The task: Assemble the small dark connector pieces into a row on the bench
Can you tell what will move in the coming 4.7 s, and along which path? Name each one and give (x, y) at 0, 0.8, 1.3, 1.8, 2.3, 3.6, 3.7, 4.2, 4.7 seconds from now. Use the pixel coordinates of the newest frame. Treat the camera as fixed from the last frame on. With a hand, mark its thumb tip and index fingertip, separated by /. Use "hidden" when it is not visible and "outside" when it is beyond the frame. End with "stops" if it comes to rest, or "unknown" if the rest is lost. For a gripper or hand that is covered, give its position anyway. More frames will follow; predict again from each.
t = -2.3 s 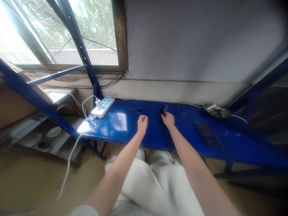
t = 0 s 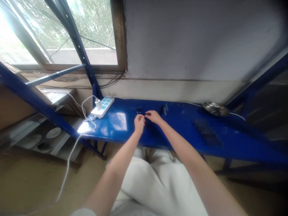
small dark connector piece: (140, 110) (140, 111) (146, 112) (148, 117) (149, 117) (145, 119) (146, 119) (148, 116) (160, 115)
right hand: (145, 116)/(145, 114) (140, 112)/(140, 113) (149, 113)/(147, 109) (152, 117)/(147, 111) (153, 115)/(151, 112) (145, 119)/(144, 118) (145, 119)/(143, 118) (148, 117)/(147, 117) (158, 117)/(159, 117)

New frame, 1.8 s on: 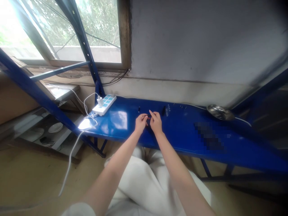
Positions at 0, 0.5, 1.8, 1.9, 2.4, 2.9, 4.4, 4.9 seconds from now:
small dark connector piece: (149, 117) (150, 117) (147, 119) (147, 119) (149, 115) (162, 116) (165, 112) (165, 112)
right hand: (153, 117)/(148, 111) (154, 115)/(153, 112) (147, 118)/(145, 117) (146, 119)/(144, 117) (149, 117)/(148, 117) (159, 117)/(160, 117) (167, 117)/(167, 118) (168, 119)/(169, 118)

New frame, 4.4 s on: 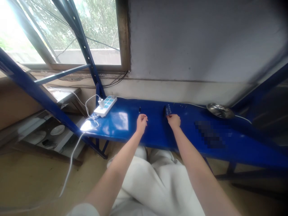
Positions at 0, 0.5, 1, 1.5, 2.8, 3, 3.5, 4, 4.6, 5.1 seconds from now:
small dark connector piece: (140, 110) (140, 110) (140, 110) (136, 109) (149, 117) (150, 118) (150, 117) (146, 117) (149, 119) (149, 120)
left hand: (146, 117)/(146, 117) (146, 117)/(146, 117) (146, 117)/(146, 116) (137, 109)/(135, 106) (147, 116)/(148, 116) (146, 116)/(147, 116) (146, 116)/(147, 117) (144, 116)/(145, 116) (146, 117)/(147, 117) (147, 118)/(148, 117)
right hand: (167, 117)/(168, 118) (169, 118)/(169, 117) (159, 114)/(157, 113) (158, 116)/(156, 115) (153, 117)/(153, 122) (153, 117)/(153, 122) (153, 117)/(153, 122) (157, 116)/(156, 123) (151, 118)/(150, 120) (149, 121)/(147, 122)

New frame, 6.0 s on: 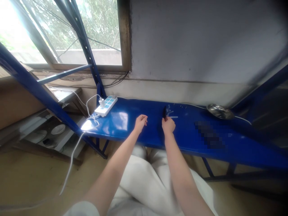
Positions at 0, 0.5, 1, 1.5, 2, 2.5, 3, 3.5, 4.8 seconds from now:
left hand: (147, 117)/(147, 118) (147, 118)/(147, 118) (147, 118)/(148, 119) (150, 121)/(152, 119) (161, 123)/(165, 115) (162, 119)/(163, 118) (160, 114)/(161, 114) (161, 116)/(162, 115) (161, 120)/(162, 118)

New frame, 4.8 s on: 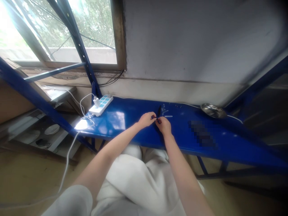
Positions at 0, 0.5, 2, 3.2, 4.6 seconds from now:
small dark connector piece: (154, 118) (136, 108) hidden (131, 109) (131, 109)
small dark connector piece: hidden hidden hidden (158, 113) (140, 116)
thin translucent tube: (169, 116) (169, 116) (169, 116) (169, 116) (157, 118)
left hand: (156, 119)/(156, 118) (137, 108)/(137, 107) (139, 107)/(141, 101) (155, 116)/(157, 116) (142, 116)/(141, 115)
right hand: (157, 120)/(158, 123) (157, 119)/(157, 121) (166, 118)/(165, 118) (164, 119)/(165, 115) (159, 121)/(159, 122)

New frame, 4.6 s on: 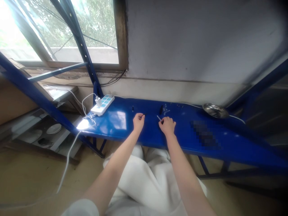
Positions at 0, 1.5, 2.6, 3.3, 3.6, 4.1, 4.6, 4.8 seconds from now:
small dark connector piece: (141, 116) (149, 119) (136, 107) (134, 109) stops
left hand: (143, 116)/(143, 115) (149, 119)/(150, 117) (137, 105)/(137, 105) (136, 107)/(136, 107) (135, 106)/(136, 107) (135, 106)/(136, 107) (136, 107)/(136, 106) (144, 104)/(145, 101)
right hand: (160, 121)/(161, 122) (158, 119)/(156, 118) (159, 120)/(157, 115) (159, 120)/(157, 115) (159, 120)/(157, 115) (160, 120)/(158, 115) (160, 119)/(158, 115) (165, 118)/(163, 115)

